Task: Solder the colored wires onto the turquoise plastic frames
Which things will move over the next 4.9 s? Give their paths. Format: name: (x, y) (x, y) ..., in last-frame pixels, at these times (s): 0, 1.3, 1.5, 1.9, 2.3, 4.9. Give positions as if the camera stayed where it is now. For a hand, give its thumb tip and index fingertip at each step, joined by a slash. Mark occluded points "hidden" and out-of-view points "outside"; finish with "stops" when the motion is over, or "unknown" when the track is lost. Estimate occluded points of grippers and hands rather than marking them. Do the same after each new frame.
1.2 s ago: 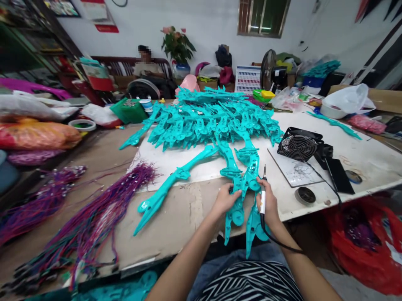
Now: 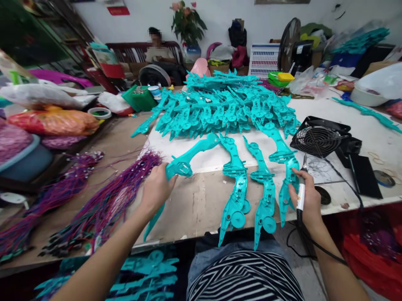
white-handled soldering iron: (301, 194) (266, 189) (262, 191) (248, 188) (266, 194) (249, 191)
turquoise plastic frame: (178, 168) (193, 175) (193, 175) (193, 178) (194, 171) (193, 169)
turquoise plastic frame: (235, 170) (239, 164) (224, 169) (216, 172) stops
turquoise plastic frame: (263, 176) (251, 172) (248, 172) (239, 168) stops
turquoise plastic frame: hidden (259, 169) (259, 169) (259, 169) (258, 167) (248, 164)
turquoise plastic frame: (283, 156) (277, 162) stops
left hand: (175, 174)/(169, 164) (234, 197)/(236, 186) (213, 206)/(217, 197) (205, 218)/(203, 206) (208, 208)/(201, 189) (14, 178)/(28, 180)
right hand: (290, 185)/(294, 172) (257, 184)/(259, 172) (254, 187)/(255, 173) (242, 180)/(242, 170) (254, 187)/(259, 177) (237, 191)/(238, 175)

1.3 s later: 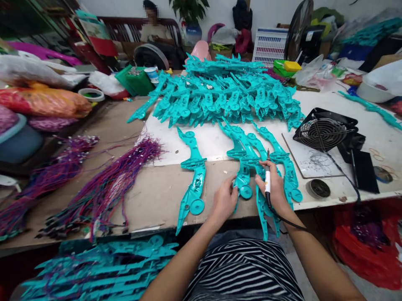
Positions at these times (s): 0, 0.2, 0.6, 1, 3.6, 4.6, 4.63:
white-handled soldering iron: (268, 180) (263, 182) (250, 179) (267, 185) (250, 182) (249, 185) (250, 185)
turquoise plastic frame: (240, 155) (225, 159) (218, 162) stops
turquoise plastic frame: (253, 163) (249, 163) (240, 158) stops
turquoise plastic frame: (264, 157) (264, 157) (264, 157) (261, 158) (256, 154) stops
red and blue wire harness: hidden hidden hidden hidden (26, 172) (32, 133) outside
left hand: (234, 187)/(237, 177) (214, 195)/(218, 187) (206, 206)/(203, 195) (208, 197)/(201, 178) outside/(12, 160) outside outside
right hand: (258, 175)/(261, 163) (256, 177)/(257, 164) (244, 171)/(244, 161) (255, 178)/(260, 169) (238, 181)/(239, 166) (237, 180)/(240, 169) (237, 180)/(239, 169)

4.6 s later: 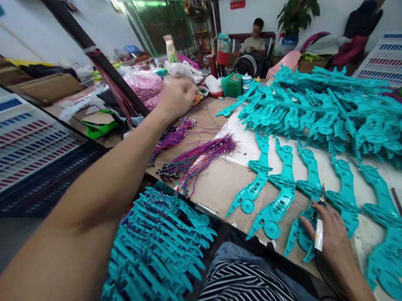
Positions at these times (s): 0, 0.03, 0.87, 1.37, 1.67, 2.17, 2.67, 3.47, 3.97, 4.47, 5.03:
white-handled soldering iron: (320, 231) (321, 231) (369, 230) (357, 207) (292, 174) (330, 195) (307, 171) (302, 223) (292, 228) stops
red and blue wire harness: (192, 117) (184, 104) (168, 74) (171, 99) (197, 99) (252, 166) (256, 177) (257, 165) stops
left hand: (191, 82)/(194, 79) (188, 75)/(191, 75) (164, 51)/(170, 74) (158, 52)/(161, 71) (178, 58)/(188, 84) (233, 159)/(237, 154) (242, 186)/(237, 189) (253, 184)/(250, 186) stops
right hand: (304, 215)/(310, 203) (305, 215)/(310, 203) (336, 206)/(353, 188) (326, 173)/(334, 162) (259, 160)/(275, 142) (287, 183)/(297, 169) (281, 169)/(280, 160) (276, 198)/(271, 193) (269, 204)/(263, 197) stops

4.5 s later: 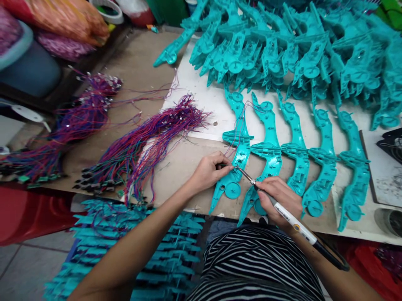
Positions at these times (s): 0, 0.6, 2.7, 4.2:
white-handled soldering iron: (291, 221) (293, 220) outside (312, 216)
left hand: (231, 167)/(231, 169) (231, 168)/(231, 169) (237, 161)/(235, 163) (238, 164)/(239, 166)
right hand: (258, 191)/(252, 187) (260, 190)/(253, 186) (381, 195)/(373, 187) (276, 184)/(270, 177)

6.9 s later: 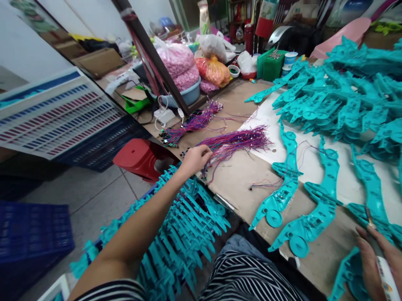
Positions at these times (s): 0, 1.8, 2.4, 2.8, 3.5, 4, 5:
white-handled soldering iron: hidden (383, 284) outside outside outside outside outside
red and blue wire harness: (217, 152) hidden hidden outside (382, 219) (351, 193) (323, 190)

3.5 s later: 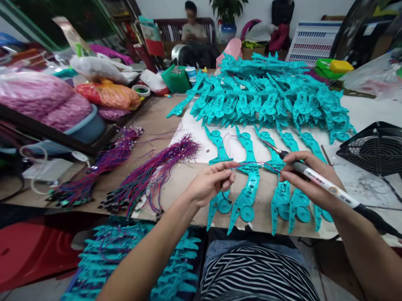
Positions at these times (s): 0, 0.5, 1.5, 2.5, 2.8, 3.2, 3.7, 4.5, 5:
white-handled soldering iron: (327, 184) (281, 149) (287, 199) (300, 231) (303, 232) (303, 231) (272, 197) (302, 230) (302, 220)
red and blue wire harness: (258, 166) (252, 158) (245, 163) stops
left hand: (236, 170)/(238, 167) (245, 176)/(244, 181) (245, 189)/(244, 192) (241, 194)/(244, 194) stops
right hand: (282, 172)/(283, 163) (261, 147)/(256, 143) (262, 188)/(257, 180) (269, 209)/(265, 210) (271, 208)/(267, 210) (271, 208)/(265, 208) (254, 185)/(249, 179) (271, 208)/(263, 206) (271, 200)/(265, 194)

